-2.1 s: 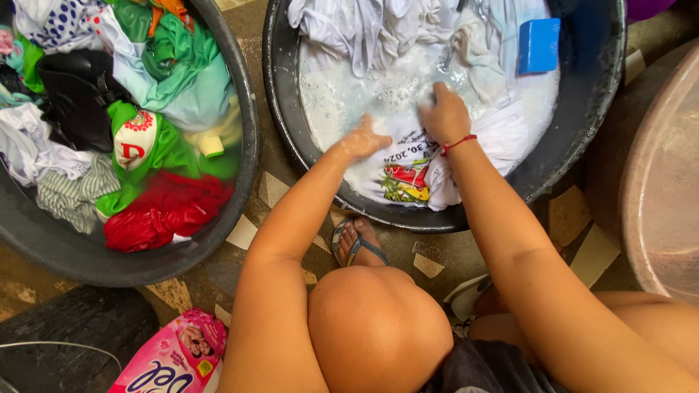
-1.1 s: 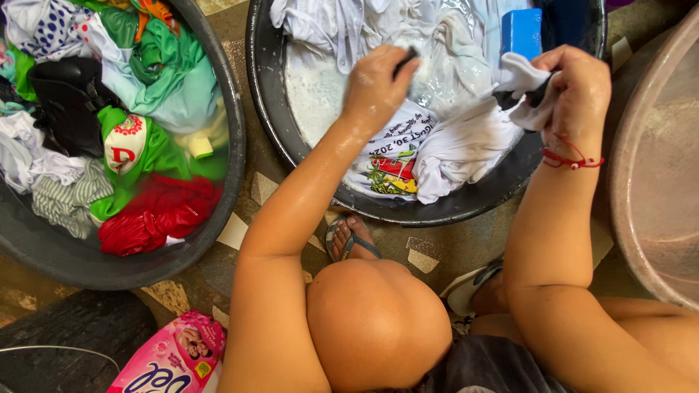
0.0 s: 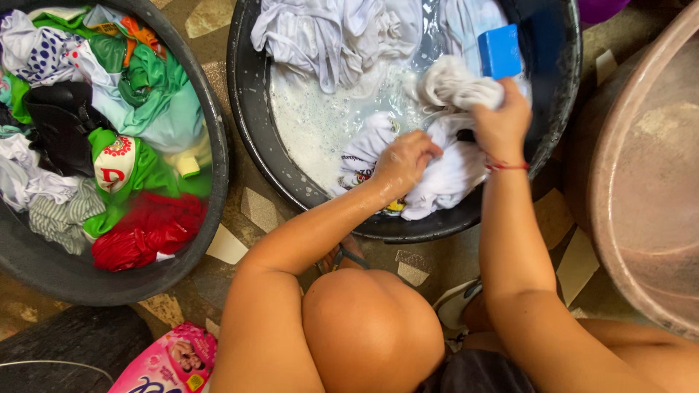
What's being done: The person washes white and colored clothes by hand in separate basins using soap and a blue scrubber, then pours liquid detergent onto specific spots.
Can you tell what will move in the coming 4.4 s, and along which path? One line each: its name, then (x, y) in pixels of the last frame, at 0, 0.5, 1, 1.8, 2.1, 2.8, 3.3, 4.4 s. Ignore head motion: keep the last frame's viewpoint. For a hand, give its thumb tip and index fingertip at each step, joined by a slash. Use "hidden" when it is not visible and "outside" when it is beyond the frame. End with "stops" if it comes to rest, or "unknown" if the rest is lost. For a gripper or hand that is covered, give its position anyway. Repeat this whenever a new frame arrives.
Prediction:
blue soap bar: (499, 51) (499, 51) (502, 34) (393, 105) (341, 124) (323, 114) (350, 76) (438, 50)
white and black sock: (477, 118) (496, 139) stops
small white garment with pink and green prints: hidden hidden (380, 120) (353, 117) (336, 105) (312, 137) (342, 129) (366, 121)
crumpled off-white cloth: (459, 87) (436, 91) stops
left hand: (427, 156)/(437, 151) (411, 113)/(425, 104) (384, 102)/(373, 109) (350, 130)/(363, 118) (327, 110)/(343, 94) (305, 97)/(345, 77) (340, 110)/(373, 100) (363, 110)/(381, 109)
right hand: (473, 98)/(484, 84) (557, 59)/(560, 49) (495, 48)/(508, 16) (374, 112)/(379, 104) (331, 129)/(338, 115) (328, 117)/(330, 86) (344, 82)/(354, 56) (427, 48)/(437, 46)

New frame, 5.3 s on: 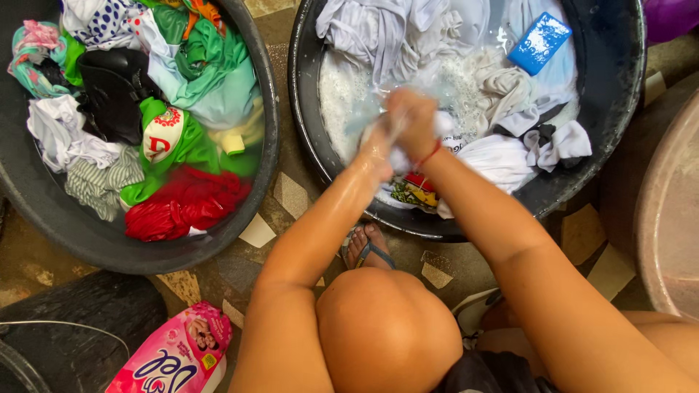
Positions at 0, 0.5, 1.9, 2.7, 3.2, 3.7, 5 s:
small white garment with pink and green prints: (410, 136) (407, 124) (425, 67) (359, 79) (404, 132) (397, 114) (387, 116)
left hand: (392, 109)/(410, 117) (379, 101)/(398, 99) (381, 91)/(396, 90) (309, 52)/(338, 55) (385, 90)/(412, 100) (336, 77)/(372, 81) (388, 104)/(391, 110)
right hand: (384, 103)/(387, 110) (433, 71)/(446, 62) (442, 17)/(430, 29) (395, 116)/(407, 105) (410, 70)/(408, 87) (428, 61)/(444, 57) (422, 96)/(430, 94)

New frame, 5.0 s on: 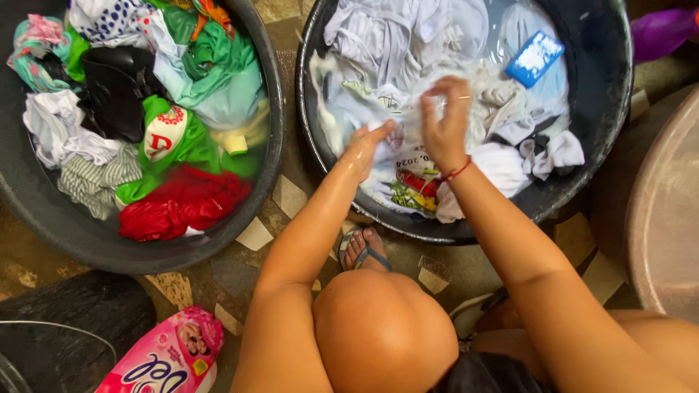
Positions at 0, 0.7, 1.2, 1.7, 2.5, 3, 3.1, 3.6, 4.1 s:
small white garment with pink and green prints: (388, 118) (395, 141) (414, 88) (404, 106) (386, 134) (394, 128) (401, 125) (372, 102) (386, 121)
left hand: (389, 106)/(392, 112) (389, 96)/(408, 105) (365, 86)/(373, 83) (378, 127)/(359, 113) (382, 88)/(403, 95) (397, 96)/(414, 104) (391, 101)/(408, 108) (358, 90)/(376, 97) (385, 98)/(399, 110)
right hand: (424, 99)/(431, 97) (403, 88)/(407, 106) (490, 83)/(481, 85) (449, 117)/(459, 120) (384, 122)/(391, 111) (401, 100)/(401, 104) (448, 42)/(447, 59) (407, 103)/(411, 103) (382, 114)/(383, 121)

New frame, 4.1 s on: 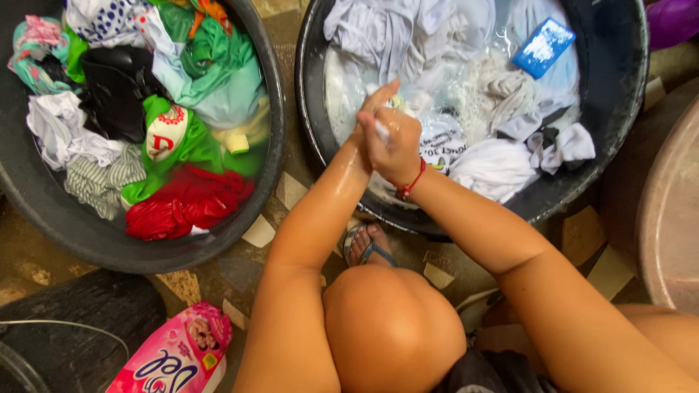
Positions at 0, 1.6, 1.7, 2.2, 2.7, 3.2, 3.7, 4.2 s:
blue soap bar: (543, 47) (543, 47) (557, 22) (626, 28) (489, 105) (536, 106) (447, 132) (410, 115)
white T-shirt with colorful print and lettering: (431, 153) (431, 153) (431, 153) (431, 153) (429, 178) (476, 89) (392, 121) (385, 119)
left hand: (386, 95)/(400, 107) (401, 99)/(395, 92) (410, 120)/(415, 99) (424, 108)/(422, 103) (436, 181)/(424, 162) (413, 81)/(406, 65) (384, 112)/(380, 115) (380, 76)/(367, 76)
right hand: (382, 111)/(383, 118) (528, 23)/(557, 2) (526, 37)/(566, 8) (563, 44)/(621, 7) (440, 120)/(442, 102) (473, 86)/(478, 69) (438, 112)/(436, 109) (403, 117)/(415, 106)

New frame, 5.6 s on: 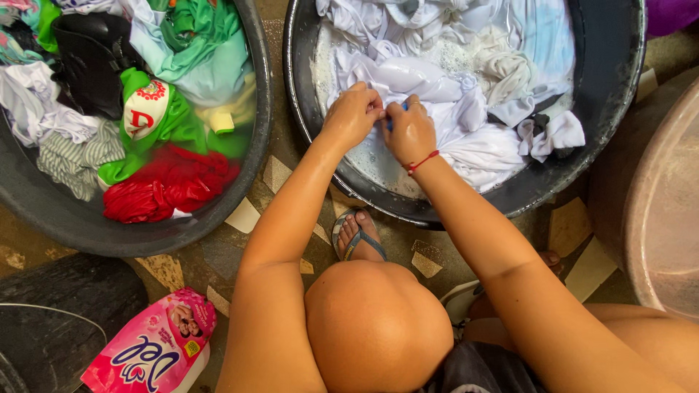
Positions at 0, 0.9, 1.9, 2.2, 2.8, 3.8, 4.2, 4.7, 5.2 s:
blue soap bar: (400, 110) (460, 62) (346, 167) (414, 73) (386, 116) (432, 61) (412, 79) (378, 110) (402, 102)
white T-shirt with colorful print and lettering: (410, 96) (371, 95) (393, 118) (371, 139) (354, 105) (380, 133) (393, 113) (375, 112) (361, 69)
left hand: (382, 115)/(375, 112) (366, 52)/(389, 58) (374, 81)/(399, 80) (367, 76)/(409, 63) (369, 81)/(395, 66) (369, 87)/(395, 74) (361, 74)/(389, 58) (378, 86)/(401, 75) (375, 70)/(397, 59)
right hand: (380, 122)/(388, 114) (454, 64)/(456, 32) (335, 182)/(323, 166) (395, 58)/(413, 38) (389, 108)/(404, 83) (418, 52)/(434, 38) (439, 72)/(444, 53) (366, 115)/(373, 89) (388, 125)/(398, 96)

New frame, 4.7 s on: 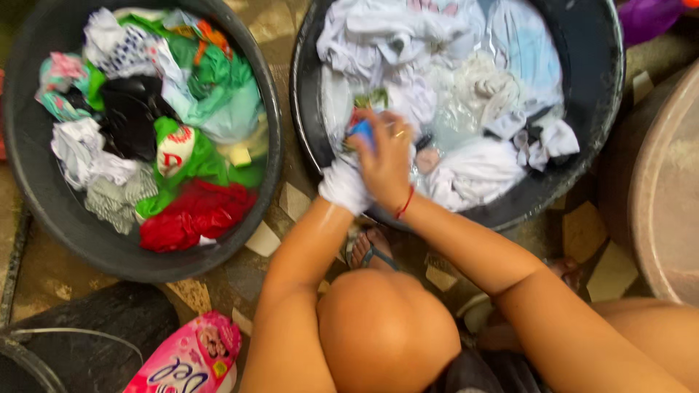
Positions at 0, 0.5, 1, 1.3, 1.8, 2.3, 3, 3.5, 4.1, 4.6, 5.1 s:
blue soap bar: (362, 134) (383, 126) (370, 127) (390, 137) (370, 94) (342, 184) (427, 84) (538, 48) stops
white T-shirt with colorful print and lettering: (360, 136) (347, 102) (359, 148) (363, 138) (347, 150) (367, 129) (372, 151) (356, 141) (367, 142) (396, 137) (372, 148)
left hand: (367, 115)/(388, 103) (363, 101)/(383, 90) (380, 116)/(396, 110) (386, 109)/(401, 102) (374, 98)/(388, 91) (367, 92)/(381, 88) (392, 115)/(407, 113) (356, 117)/(370, 114) (389, 102)/(405, 97) (399, 101)/(412, 97) (382, 101)/(401, 94)
right hand: (357, 141)/(362, 118) (378, 148)/(385, 122) (368, 131)/(376, 107) (387, 148)/(395, 122) (365, 98)/(374, 68) (341, 183)/(334, 163) (415, 79)/(430, 63) (482, 17)/(491, 27) (373, 104)/(375, 104) (450, 94)/(463, 79) (411, 112)/(415, 100)

